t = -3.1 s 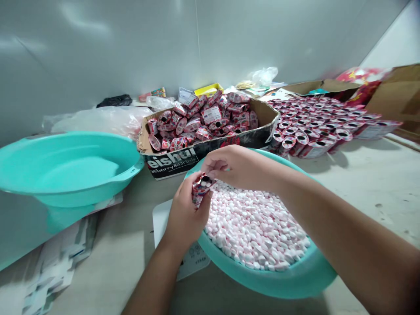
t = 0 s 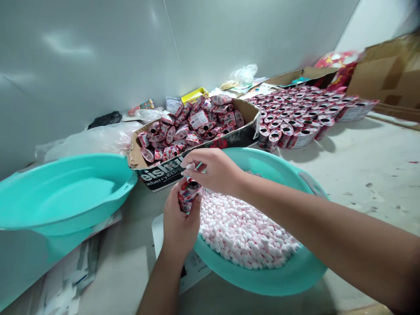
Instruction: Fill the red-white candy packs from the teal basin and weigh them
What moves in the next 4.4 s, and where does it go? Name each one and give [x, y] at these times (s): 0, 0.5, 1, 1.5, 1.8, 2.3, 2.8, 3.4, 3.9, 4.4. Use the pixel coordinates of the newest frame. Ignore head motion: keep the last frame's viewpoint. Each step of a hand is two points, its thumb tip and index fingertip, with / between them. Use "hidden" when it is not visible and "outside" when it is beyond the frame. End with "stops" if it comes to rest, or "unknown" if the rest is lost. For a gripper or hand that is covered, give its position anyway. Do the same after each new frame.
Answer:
red-white candy pack: [188, 194] [183, 194] [185, 193] [185, 194] [185, 194] [186, 192] [185, 179] [186, 181] [191, 178] [192, 181]
left hand: [197, 194]/[186, 179] [193, 192]/[180, 177] [194, 193]/[179, 179] [196, 193]/[184, 179] [195, 193]/[181, 178] [189, 192]/[174, 177] [180, 193]/[167, 177] [182, 195]/[166, 177] [183, 191]/[171, 177] [183, 190]/[174, 177]
right hand: [188, 170]/[184, 170] [183, 180]/[179, 184] [189, 170]/[185, 169] [196, 178]/[190, 184] [192, 177]/[186, 179] [199, 199]/[185, 186] [191, 188]/[188, 175] [192, 192]/[188, 181] [194, 178]/[188, 166] [195, 187]/[187, 176]

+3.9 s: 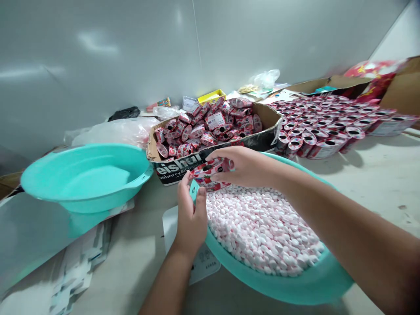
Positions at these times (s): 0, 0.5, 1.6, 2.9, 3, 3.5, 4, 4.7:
red-white candy pack: [210, 175] [210, 178] [164, 219] [168, 220] [168, 220] [166, 206] [201, 183] [196, 185]
left hand: [200, 187]/[189, 173] [201, 186]/[191, 173] [168, 221]/[160, 215] [164, 210]/[166, 207] [168, 215]/[168, 207] [168, 217]/[163, 207] [201, 189]/[200, 180] [194, 189]/[196, 180]
right hand: [213, 176]/[207, 164] [212, 184]/[204, 173] [236, 211]/[215, 187] [210, 189]/[227, 179] [211, 188]/[225, 180] [208, 172]/[207, 171] [206, 154]/[203, 165] [206, 155]/[210, 166]

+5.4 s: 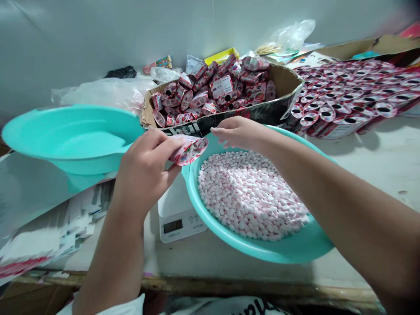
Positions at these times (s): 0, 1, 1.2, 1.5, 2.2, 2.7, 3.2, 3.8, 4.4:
red-white candy pack: [188, 151] [167, 156] [162, 166] [168, 179] stops
left hand: [184, 157]/[191, 144] [171, 166]/[163, 152] [164, 175]/[159, 162] [169, 191]/[166, 170] [159, 175]/[158, 165] [152, 170]/[151, 161] [150, 167]/[153, 161] [143, 164]/[145, 161] [151, 167]/[154, 168]
right hand: [209, 131]/[217, 141] [216, 150]/[219, 149] [221, 169]/[220, 167] [216, 181]/[216, 170] [217, 168]/[218, 169] [206, 156]/[208, 156] [163, 176]/[164, 177] [160, 164]/[164, 164] [168, 171]/[171, 176]

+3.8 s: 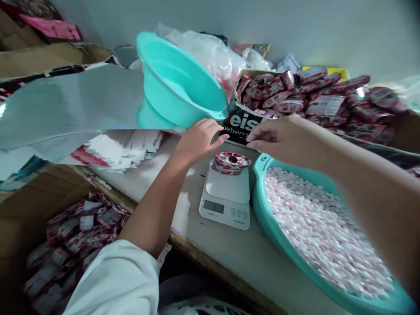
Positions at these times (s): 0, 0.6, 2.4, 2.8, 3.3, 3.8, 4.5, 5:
left hand: [232, 134]/[225, 132] [237, 141]/[231, 143] [237, 135]/[227, 144] [238, 135]/[232, 141] [238, 135]/[232, 141] [233, 132]/[227, 140] [229, 132]/[229, 127] [232, 132]/[230, 119]
right hand: [251, 143]/[251, 146] [257, 155]/[253, 161] [286, 159]/[288, 166] [295, 164]/[292, 166] [285, 155]/[281, 157] [249, 152]/[246, 153] [244, 149]/[242, 148] [298, 142]/[295, 142]

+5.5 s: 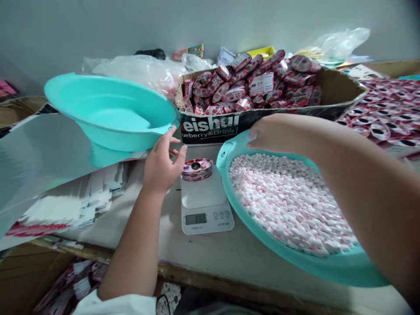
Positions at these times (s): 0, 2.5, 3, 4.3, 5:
left hand: [184, 148]/[175, 128] [212, 95]/[204, 75] [277, 169]/[271, 149] [267, 172]/[273, 155] [261, 177]/[268, 161]
right hand: [244, 146]/[257, 145] outside [284, 217]/[262, 180] [309, 159]/[294, 143] [305, 206]/[279, 188]

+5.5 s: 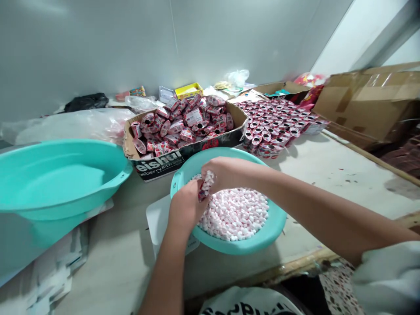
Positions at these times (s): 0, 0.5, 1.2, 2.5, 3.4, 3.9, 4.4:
left hand: [206, 194]/[206, 188] [206, 195]/[207, 184] [207, 196]/[210, 185] [203, 195]/[207, 184] [205, 195]/[208, 185] [205, 190]/[204, 179] [203, 192]/[205, 179]
right hand: [212, 191]/[206, 183] [249, 215]/[228, 192] [219, 192]/[215, 192] [212, 195]/[203, 187] [210, 187]/[205, 192] [218, 167]/[209, 169] [214, 192]/[211, 188]

